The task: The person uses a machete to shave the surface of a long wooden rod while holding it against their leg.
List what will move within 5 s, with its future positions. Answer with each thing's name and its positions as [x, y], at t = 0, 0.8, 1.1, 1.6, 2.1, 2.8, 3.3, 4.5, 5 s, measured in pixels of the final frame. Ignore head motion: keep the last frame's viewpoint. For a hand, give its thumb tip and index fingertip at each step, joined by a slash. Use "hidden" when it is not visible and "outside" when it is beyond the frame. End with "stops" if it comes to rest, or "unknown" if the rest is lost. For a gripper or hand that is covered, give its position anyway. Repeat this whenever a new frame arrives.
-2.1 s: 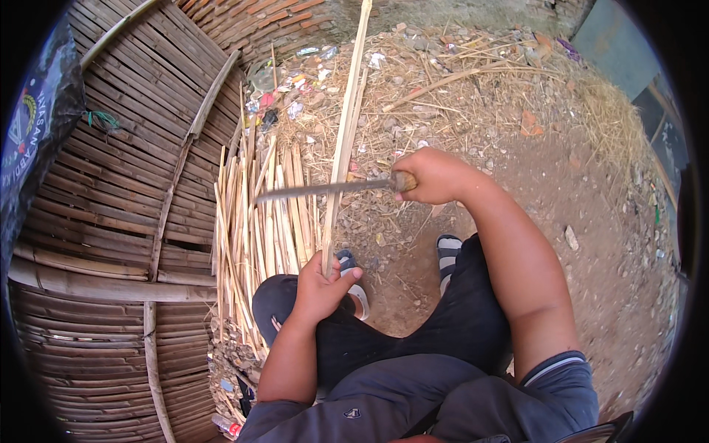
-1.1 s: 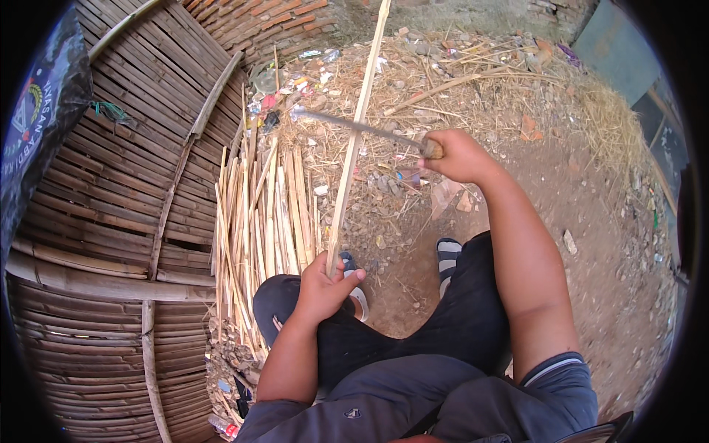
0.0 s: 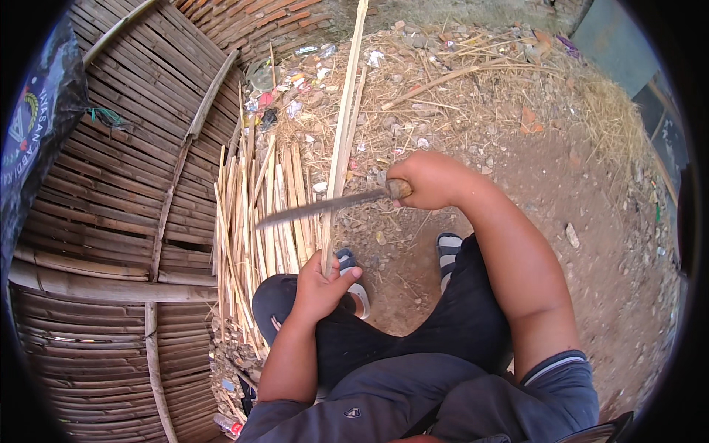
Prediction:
machete with wooden handle: [343, 202] [343, 205] [383, 103] [349, 170] [342, 195] [344, 190] [379, 116] [364, 129] [336, 224]
long pale bamboo strip: [342, 124] [350, 127] [361, 121] [353, 125] [347, 125] [352, 125] [366, 121] [357, 121] [355, 119]
right hand: [401, 202]/[400, 186] [401, 198]/[401, 182] [423, 148]/[431, 137] [406, 184]/[408, 166] [402, 200]/[401, 182] [402, 200]/[403, 182] [418, 159]/[425, 145] [414, 161]/[418, 150] [398, 210]/[397, 194]

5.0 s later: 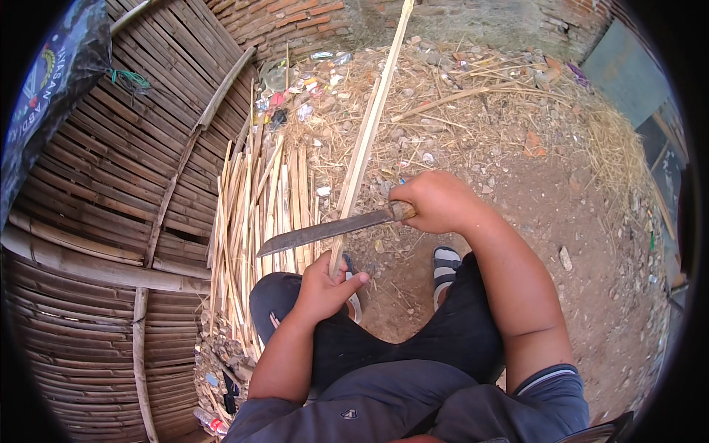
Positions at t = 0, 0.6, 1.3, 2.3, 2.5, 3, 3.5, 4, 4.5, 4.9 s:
machete with wooden handle: [343, 226] [345, 199] [326, 199] [357, 141] [341, 170] [355, 139] [339, 168] [320, 234] [330, 196] [342, 173]
long pale bamboo strip: [372, 127] [372, 129] [338, 129] [354, 124] [345, 124] [350, 122] [337, 127] [328, 127] [335, 129] [343, 126]
left hand: [368, 276]/[346, 271] [367, 275]/[347, 271] [350, 279]/[333, 274] [359, 272]/[340, 268] [356, 271]/[339, 265] [356, 272]/[340, 265] [355, 272]/[338, 263] [354, 268]/[333, 264] [354, 272]/[336, 265] [353, 277]/[336, 269]
right hand: [404, 218]/[405, 203] [406, 215]/[403, 193] [381, 214]/[388, 188] [401, 170]/[414, 155] [391, 191]/[401, 174] [401, 167]/[413, 153] [387, 185]/[399, 170] [371, 226]/[380, 203] [382, 208]/[388, 185] [390, 192]/[396, 171]

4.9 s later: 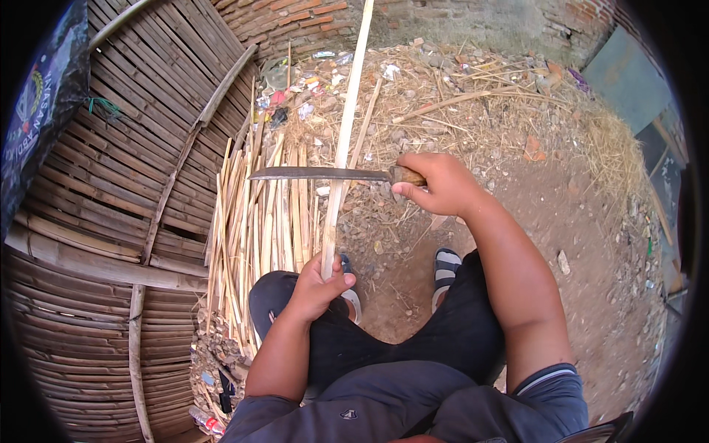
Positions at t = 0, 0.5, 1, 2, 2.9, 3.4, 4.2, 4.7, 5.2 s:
machete with wooden handle: [345, 174] [353, 144] [328, 219] [374, 130] [320, 223] [363, 135] [342, 166] [378, 117] [325, 200]
long pale bamboo strip: [347, 127] [353, 130] [354, 134] [364, 127] [340, 130] [363, 128] [360, 128] [370, 124] [359, 132]
right hand: [393, 194]/[398, 173] [398, 177]/[405, 163] [380, 212]/[383, 191] [416, 161]/[426, 153] [373, 225]/[376, 199] [409, 163]/[418, 146] [393, 186]/[403, 169] [414, 150]/[426, 143] [374, 208]/[383, 187]

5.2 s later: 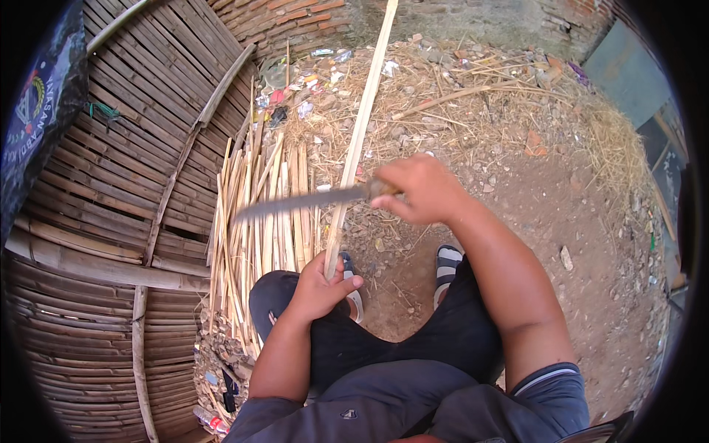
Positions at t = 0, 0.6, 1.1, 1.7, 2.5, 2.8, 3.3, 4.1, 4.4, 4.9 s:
machete with wooden handle: [325, 197] [314, 224] [386, 84] [371, 89] [355, 103] [352, 122] [341, 181] [324, 221] [344, 172] [347, 165]
long pale bamboo strip: [359, 127] [347, 127] [365, 123] [397, 126] [402, 125] [375, 125] [336, 126] [334, 129] [346, 128] [351, 127]
left hand: [362, 280]/[342, 270] [360, 279]/[342, 265] [356, 273]/[342, 270] [352, 260]/[356, 267] [351, 255]/[338, 252] [345, 253]/[346, 260] [342, 256]/[332, 257] [348, 268]/[330, 262] [352, 269]/[335, 261] [354, 272]/[337, 264]
right hand: [375, 204]/[383, 184] [369, 221]/[375, 195] [420, 135]/[422, 137] [410, 138]/[398, 149] [398, 155]/[394, 152] [409, 165]/[404, 160] [394, 194]/[398, 169] [380, 223]/[381, 195] [397, 188]/[403, 161] [400, 184]/[405, 161]

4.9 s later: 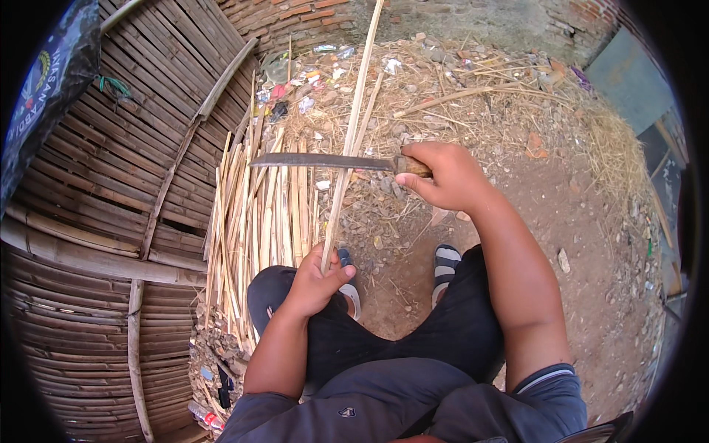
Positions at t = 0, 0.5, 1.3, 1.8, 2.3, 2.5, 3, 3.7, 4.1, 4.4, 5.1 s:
machete with wooden handle: [348, 162] [342, 175] [327, 216] [329, 198] [343, 172] [331, 206] [335, 190] [333, 197] [411, 97] [333, 198] [331, 215]
long pale bamboo strip: [352, 124] [348, 123] [347, 127] [349, 127] [355, 127] [351, 126] [352, 127] [360, 129] [376, 127] [360, 130] [356, 128]
right hand: [401, 181]/[406, 159] [394, 190]/[399, 167] [382, 215]/[384, 190] [387, 204]/[387, 177] [395, 186]/[400, 166] [385, 206]/[389, 181] [390, 197]/[395, 173] [391, 195]/[397, 171] [438, 133]/[446, 125] [390, 199]/[394, 175] [387, 204]/[389, 184]

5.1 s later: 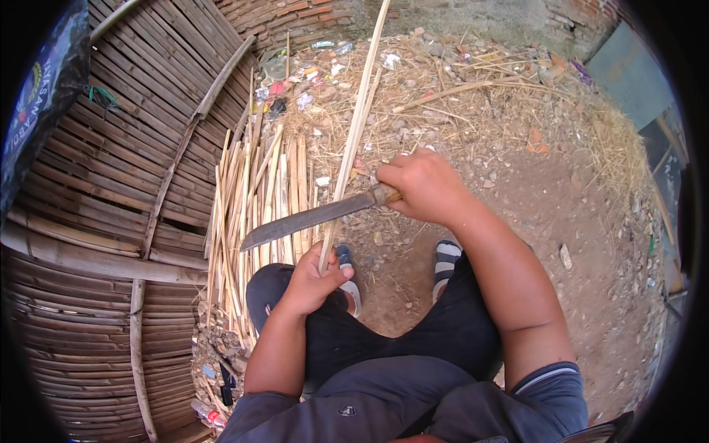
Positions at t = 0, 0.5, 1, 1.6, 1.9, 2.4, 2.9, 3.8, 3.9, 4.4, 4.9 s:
machete with wooden handle: [330, 212] [334, 211] [353, 164] [360, 149] [344, 195] [343, 190] [379, 125] [344, 198] [348, 191] [348, 187] [367, 142]
long pale bamboo strip: [354, 124] [360, 123] [371, 122] [372, 121] [371, 124] [373, 122] [386, 119] stops
left hand: [351, 271]/[333, 262] [355, 270]/[336, 262] [359, 272]/[343, 260] [360, 269]/[347, 254] [357, 273]/[346, 257] [359, 273]/[345, 257] [360, 276]/[350, 253] [362, 274]/[351, 248] [360, 277]/[350, 249] stops
right hand: [386, 200]/[388, 180] [392, 202]/[397, 187] [408, 181]/[414, 165] [412, 172]/[419, 159] [400, 193]/[405, 180] [397, 194]/[402, 179] [423, 158]/[431, 148] [406, 194]/[405, 179] [408, 191]/[407, 176] [412, 188]/[411, 175] [419, 167]/[425, 153]

